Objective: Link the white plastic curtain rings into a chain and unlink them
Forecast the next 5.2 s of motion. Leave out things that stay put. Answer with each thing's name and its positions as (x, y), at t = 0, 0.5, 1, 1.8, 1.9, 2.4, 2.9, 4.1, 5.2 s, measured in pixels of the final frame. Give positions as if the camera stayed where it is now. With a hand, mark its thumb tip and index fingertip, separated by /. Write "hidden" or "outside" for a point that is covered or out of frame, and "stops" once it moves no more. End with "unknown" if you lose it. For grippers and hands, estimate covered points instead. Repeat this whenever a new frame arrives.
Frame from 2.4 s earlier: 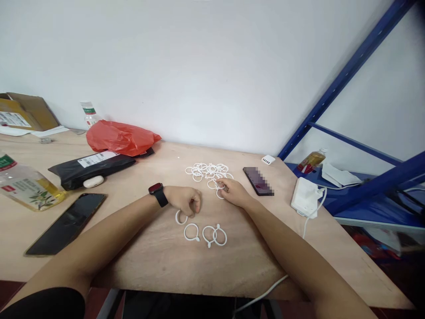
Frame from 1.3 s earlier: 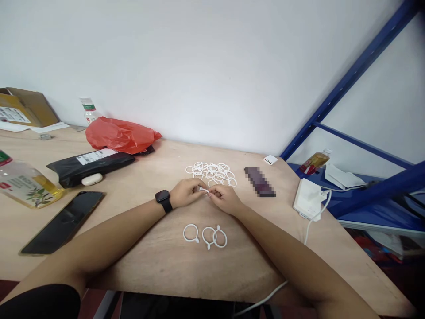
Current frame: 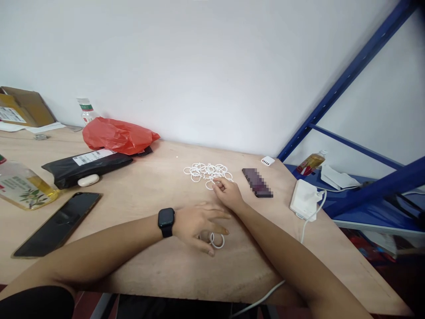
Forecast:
white plastic curtain ring: (194, 213) (198, 195) (200, 198) (193, 203) (192, 203) (186, 207) stops
white plastic curtain ring: (207, 237) (201, 195) (204, 198) (201, 202) (201, 202) (201, 202) (201, 202) (206, 200) (205, 194)
white plastic curtain ring: (217, 239) (211, 214) (207, 194) (207, 192) (207, 192) (204, 193) (212, 183) hidden hidden
left hand: (214, 255)/(228, 236) (207, 200)/(209, 196) (207, 202)/(213, 185) (204, 191)/(211, 189) (204, 192)/(211, 189) (200, 193)/(208, 193) (202, 192)/(210, 180) (208, 195)/(213, 193) (201, 195)/(210, 195)
right hand: (215, 185)/(213, 181) (212, 188)/(209, 185) (209, 193)/(206, 188) (208, 192)/(210, 195) (207, 194)/(209, 195) (206, 196)/(207, 197) (213, 185)/(215, 187) (210, 195)/(210, 198) (209, 195)/(210, 196)

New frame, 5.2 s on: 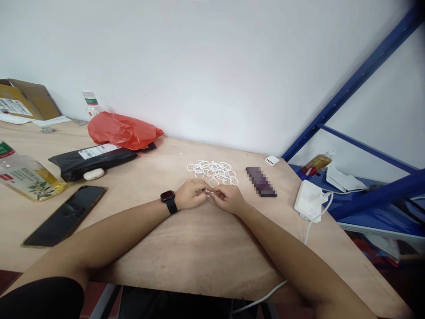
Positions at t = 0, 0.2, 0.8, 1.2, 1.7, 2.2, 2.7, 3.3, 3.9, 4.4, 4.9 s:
white plastic curtain ring: (190, 204) (190, 204) (190, 204) (193, 203) (207, 200) (208, 190) (207, 190) (215, 179) hidden hidden hidden
white plastic curtain ring: (209, 191) (208, 192) (218, 180) hidden hidden hidden hidden hidden hidden hidden hidden
left hand: (205, 192)/(213, 193) (205, 193)/(212, 196) (205, 179)/(207, 171) (207, 180)/(209, 180) (208, 188)/(209, 190) (205, 190)/(213, 189) (204, 190)/(211, 190) (205, 186)/(211, 171) (207, 193)/(202, 171) (207, 192)/(203, 173) unknown
right hand: (212, 193)/(213, 194) (210, 196)/(211, 197) (217, 185)/(216, 178) (200, 209)/(196, 203) (210, 195)/(210, 197) (212, 190)/(210, 190) (210, 192)/(210, 193) (217, 182)/(215, 182) (216, 185)/(219, 170) (215, 185)/(216, 174) (215, 185)/(216, 174)

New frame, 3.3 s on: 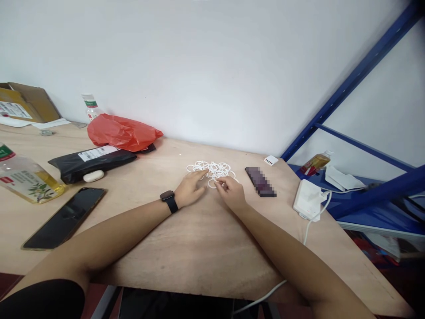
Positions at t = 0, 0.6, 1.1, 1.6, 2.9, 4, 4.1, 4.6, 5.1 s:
left hand: (204, 187)/(211, 172) (206, 193)/(202, 172) (207, 193)/(203, 173) unknown
right hand: (216, 183)/(214, 182) (216, 185)/(218, 170) (215, 186)/(215, 175) (215, 186)/(215, 175) (215, 187)/(215, 179) (211, 189)/(207, 190) (211, 190)/(206, 190) (210, 190)/(209, 180) (213, 187)/(209, 185)

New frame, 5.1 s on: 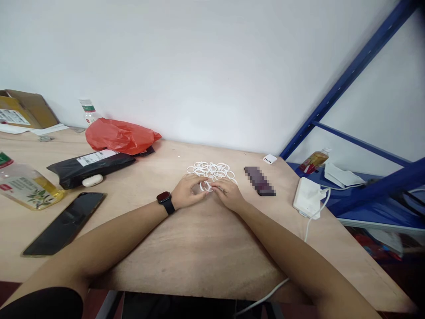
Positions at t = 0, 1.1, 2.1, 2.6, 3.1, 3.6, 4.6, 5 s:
white plastic curtain ring: (206, 186) (210, 189) (216, 203) (217, 216) stops
white plastic curtain ring: hidden hidden hidden (213, 181) (212, 186) (212, 191) (207, 202) (204, 207)
left hand: (208, 192)/(210, 180) (207, 191)/(207, 191) (204, 205)/(208, 205) (205, 185)/(207, 181) (207, 187)/(208, 186) (209, 191)/(210, 190) (210, 204)/(210, 203) (212, 215)/(211, 210)
right hand: (213, 187)/(208, 186) (212, 189)/(208, 191) (217, 184)/(212, 182) (213, 186)/(211, 187) (211, 194)/(207, 196) (213, 189)/(210, 189) (225, 184)/(217, 181) (217, 185)/(215, 179)

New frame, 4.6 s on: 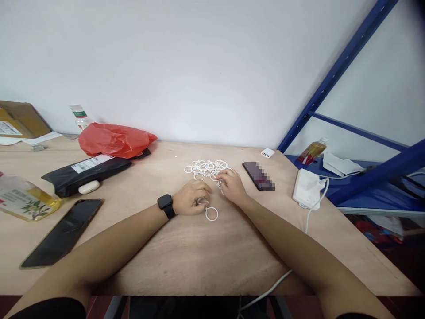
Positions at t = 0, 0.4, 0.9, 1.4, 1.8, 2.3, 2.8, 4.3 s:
white plastic curtain ring: (203, 202) (200, 207) stops
white plastic curtain ring: hidden hidden (214, 177) (209, 189) (208, 191) (208, 192) (209, 191) (188, 213)
left hand: (208, 203)/(209, 202) (211, 214)/(210, 208) (205, 187)/(206, 182) (207, 190)/(209, 187) (208, 192)/(207, 188) (208, 192)/(207, 191) (208, 191)/(206, 191) (208, 194)/(207, 197)
right hand: (223, 181)/(215, 179) (216, 183)/(213, 177) (215, 181)/(213, 181) (211, 186)/(208, 185) (210, 189)/(207, 190) (210, 190)/(208, 191) (214, 185)/(212, 187) (223, 183)/(218, 180)

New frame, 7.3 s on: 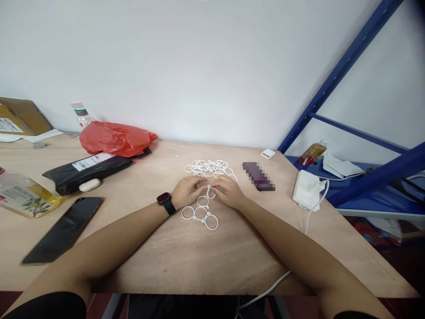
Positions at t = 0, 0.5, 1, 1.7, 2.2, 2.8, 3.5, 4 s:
white plastic curtain ring: (211, 192) (208, 191) (210, 190) (210, 195) hidden hidden hidden (190, 203)
white plastic curtain ring: hidden hidden hidden (233, 176) (229, 177) (210, 183) (207, 189) (208, 187)
left hand: (207, 188)/(208, 185) (209, 191)/(207, 190) (208, 190)/(208, 191) (210, 201)/(209, 200) (210, 203)/(210, 203) (209, 192)/(203, 189) (205, 185)/(207, 184) (207, 185)/(207, 185)
right hand: (213, 187)/(210, 188) (210, 189)/(209, 190) (211, 189)/(210, 192) (231, 175)/(228, 172) (227, 176)/(223, 174) (215, 180)/(217, 178) (209, 184)/(206, 184) (209, 184)/(207, 184)

